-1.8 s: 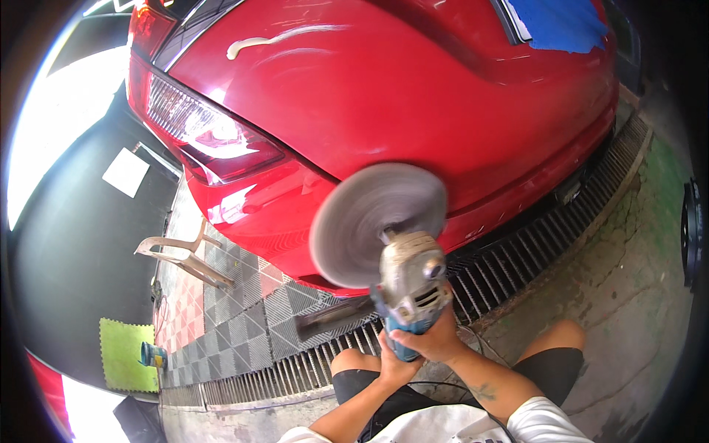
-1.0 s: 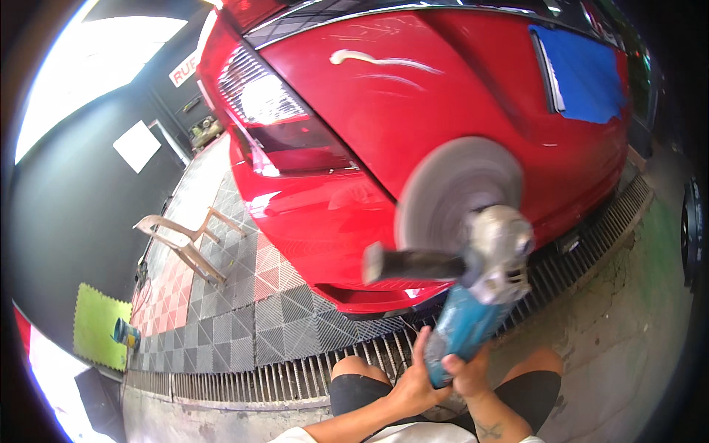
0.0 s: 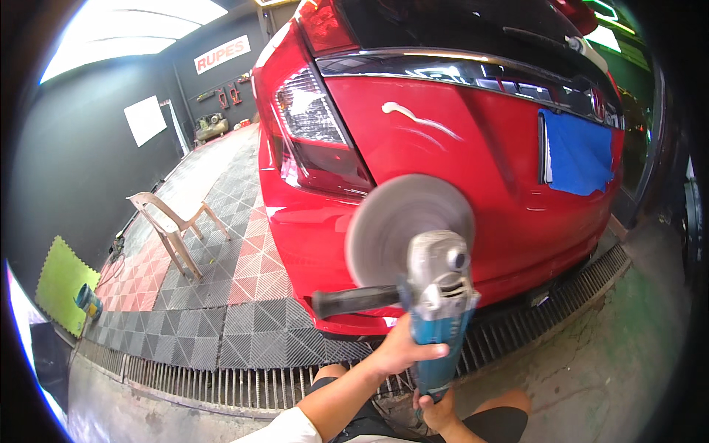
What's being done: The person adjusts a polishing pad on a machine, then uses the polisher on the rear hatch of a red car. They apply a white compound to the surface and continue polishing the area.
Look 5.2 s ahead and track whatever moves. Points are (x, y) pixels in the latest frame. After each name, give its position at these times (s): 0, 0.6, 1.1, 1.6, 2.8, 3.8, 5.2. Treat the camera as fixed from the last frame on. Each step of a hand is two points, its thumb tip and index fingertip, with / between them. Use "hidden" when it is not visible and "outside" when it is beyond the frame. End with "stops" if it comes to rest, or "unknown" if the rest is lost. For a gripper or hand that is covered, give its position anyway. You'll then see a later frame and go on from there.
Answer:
teal rotary polisher: (438, 279) (389, 239) (472, 214) (415, 187) (566, 178) (554, 229) (576, 165)
left hand: (445, 349)/(447, 307) (412, 315)/(429, 273) (477, 286)/(480, 252) (436, 265)/(456, 210) (602, 214)/(587, 206) (585, 268)/(565, 250) (584, 217)/(571, 199)
right hand: (419, 399)/(426, 374) (430, 373)/(437, 333) (458, 346)/(453, 318) (442, 332)/(470, 285) (611, 294)/(583, 294) (577, 335)/(546, 344) (551, 301)/(524, 293)

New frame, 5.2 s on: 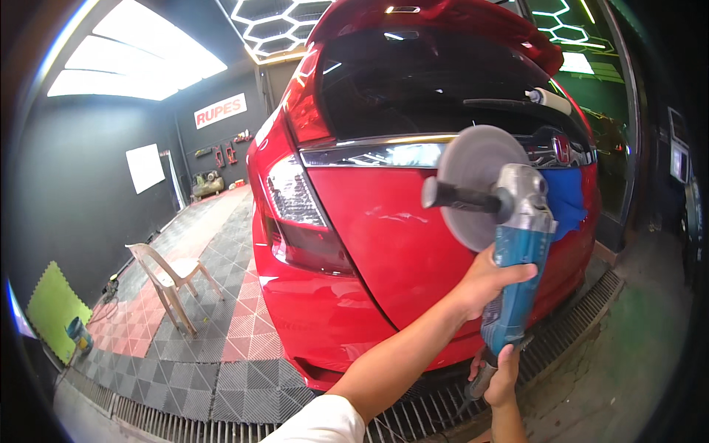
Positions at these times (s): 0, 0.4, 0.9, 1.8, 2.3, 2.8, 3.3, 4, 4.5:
teal rotary polisher: (518, 221) (405, 231) (468, 221) (447, 212) (492, 211) (306, 220) (415, 274) (314, 268) (298, 260)
left hand: (522, 270)/(517, 253) (425, 292)/(438, 269) (484, 272)/(488, 263) (463, 271)/(475, 254) (517, 257)/(511, 251) (306, 272)/(350, 245) (419, 332)/(434, 307) (310, 327)/(345, 291) (295, 315)/(332, 284)
right hand: (506, 346)/(483, 342) (434, 372)/(438, 338) (487, 362)/(475, 336) (476, 362)/(472, 330) (516, 351)/(492, 341) (366, 356)/(380, 313) (426, 397)/(427, 367) (354, 390)/(377, 349) (341, 381)/(364, 342)

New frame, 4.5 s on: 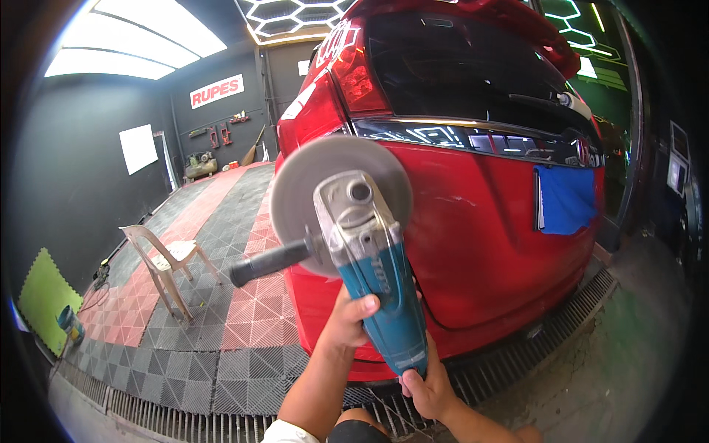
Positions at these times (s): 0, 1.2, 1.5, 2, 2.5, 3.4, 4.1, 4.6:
teal rotary polisher: (360, 238) (476, 269) (488, 266) (491, 240) (396, 234) (479, 275) (448, 277) (454, 293)
left hand: (374, 302)/(402, 265) (503, 316)/(503, 297) (516, 314)/(516, 299) (511, 292)/(517, 265) (397, 287)/(430, 236) (496, 326)/(499, 301) (467, 331)/(471, 298) (473, 340)/(475, 307)
right hand: (406, 370)/(419, 327) (502, 381)/(499, 348) (515, 379)/(509, 350) (516, 360)/(526, 316) (454, 361)/(473, 304) (491, 385)/(501, 345) (473, 391)/(480, 349) (468, 396)/(477, 359)

